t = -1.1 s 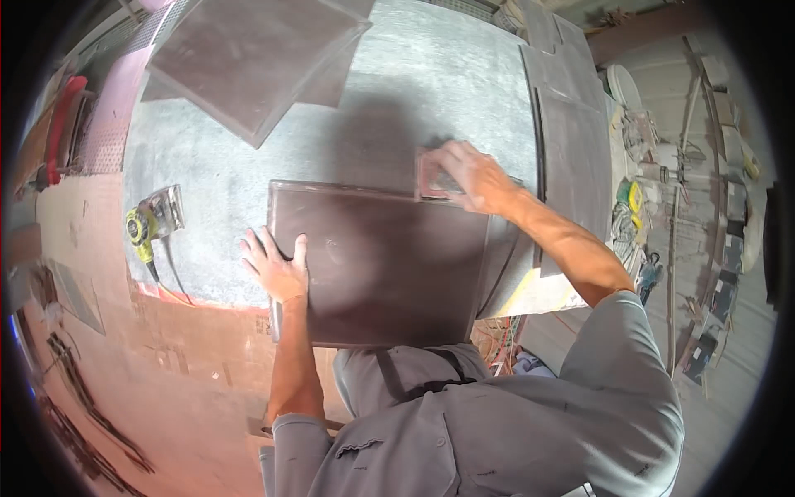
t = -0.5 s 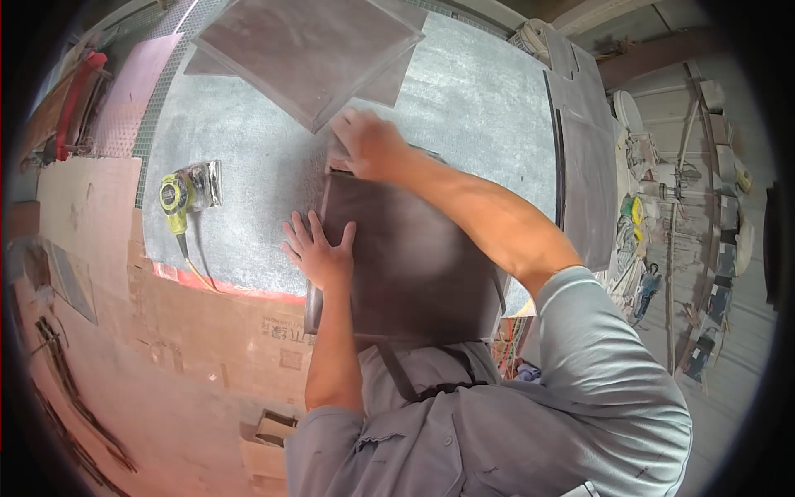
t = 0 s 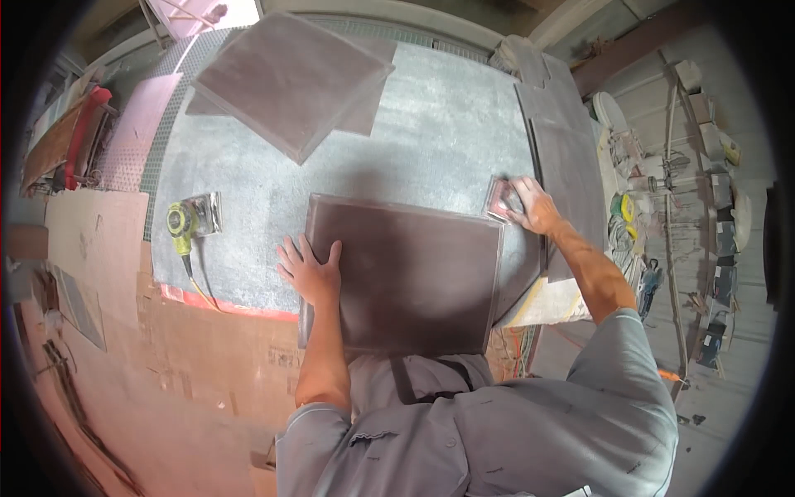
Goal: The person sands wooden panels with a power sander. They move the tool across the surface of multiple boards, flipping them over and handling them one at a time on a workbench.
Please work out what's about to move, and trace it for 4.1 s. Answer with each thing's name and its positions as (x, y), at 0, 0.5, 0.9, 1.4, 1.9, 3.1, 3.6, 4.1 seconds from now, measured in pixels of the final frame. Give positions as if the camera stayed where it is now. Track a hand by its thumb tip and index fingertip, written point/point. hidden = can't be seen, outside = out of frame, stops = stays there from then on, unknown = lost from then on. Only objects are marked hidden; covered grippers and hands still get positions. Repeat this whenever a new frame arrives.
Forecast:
gray and red palm sander: (507, 200) (395, 311) (270, 334) (276, 287) (284, 257) (290, 216) (284, 262) (282, 335)
left hand: (336, 246)/(300, 237) (371, 325)/(362, 311) (279, 349)/(244, 325) (281, 301)/(257, 265) (283, 263)/(263, 231) (290, 219)/(272, 193) (286, 265)/(265, 237) (286, 338)/(259, 316)
right hand: (508, 213)/(510, 184) (388, 330)/(409, 295) (317, 359)/(302, 333) (385, 283)/(415, 248) (382, 286)/(413, 252) (382, 285)/(414, 250) stops

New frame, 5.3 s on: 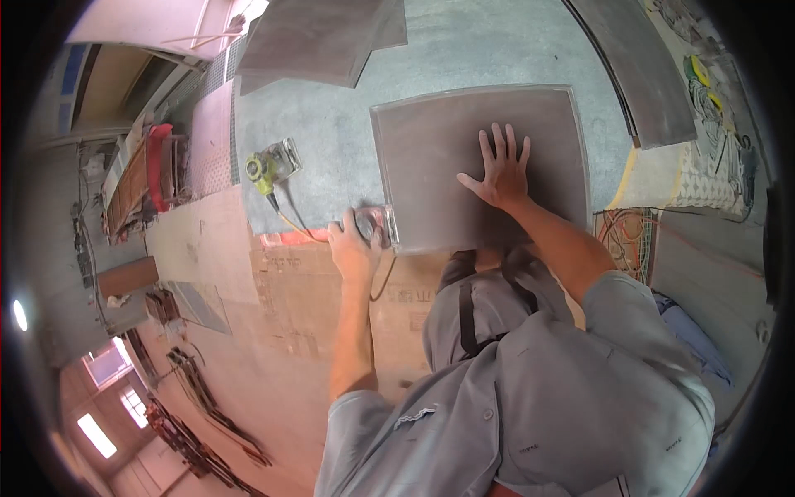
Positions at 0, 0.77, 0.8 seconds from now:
gray and red palm sander: (373, 226) (436, 241) (448, 234)
left hand: (374, 233)/(348, 211) (433, 258)/(403, 259) (445, 254)/(418, 252)
right hand: (462, 180)/(481, 135) (459, 293)/(436, 253) (464, 287)/(444, 249)

